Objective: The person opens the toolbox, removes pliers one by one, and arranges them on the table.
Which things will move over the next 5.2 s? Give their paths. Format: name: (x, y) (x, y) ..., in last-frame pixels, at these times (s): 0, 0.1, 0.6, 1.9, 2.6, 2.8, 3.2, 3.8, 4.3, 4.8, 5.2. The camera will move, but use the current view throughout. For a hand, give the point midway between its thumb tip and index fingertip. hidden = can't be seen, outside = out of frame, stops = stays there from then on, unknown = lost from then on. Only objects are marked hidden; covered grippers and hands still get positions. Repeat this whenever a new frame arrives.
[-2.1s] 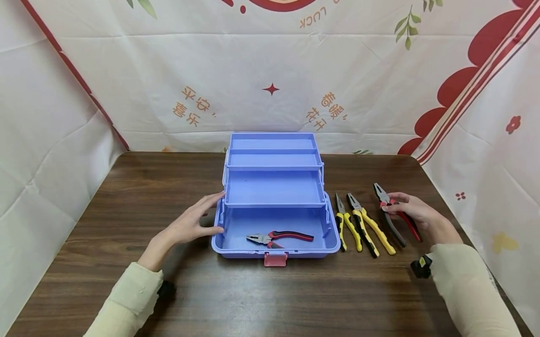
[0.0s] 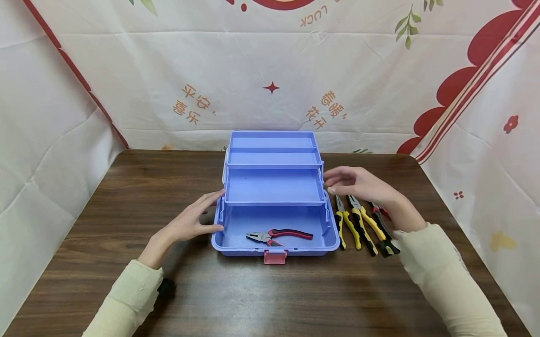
red and black pliers: (274, 237) (274, 237) (274, 237) (275, 237) (277, 241) (277, 241) (278, 241) (278, 241) (281, 237) (294, 227) (313, 220)
right hand: (335, 184) (325, 184) (275, 201) (269, 234) (275, 242) (276, 243) (276, 244) (276, 243) (275, 238) (288, 227) (307, 218)

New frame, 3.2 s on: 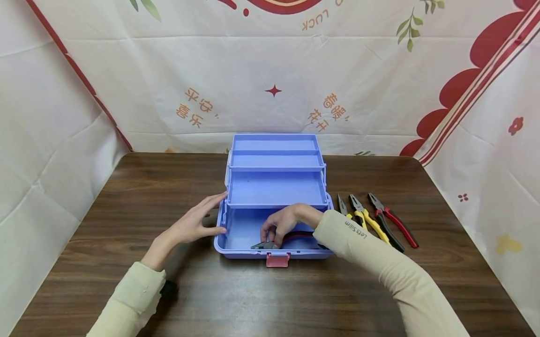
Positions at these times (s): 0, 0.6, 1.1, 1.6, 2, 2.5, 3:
red and black pliers: (280, 243) (281, 243) (283, 239) (296, 230) (316, 223) (352, 211) (380, 213)
right hand: (279, 246) (278, 245) (277, 240) (290, 229) (309, 221) (344, 206) (374, 202)

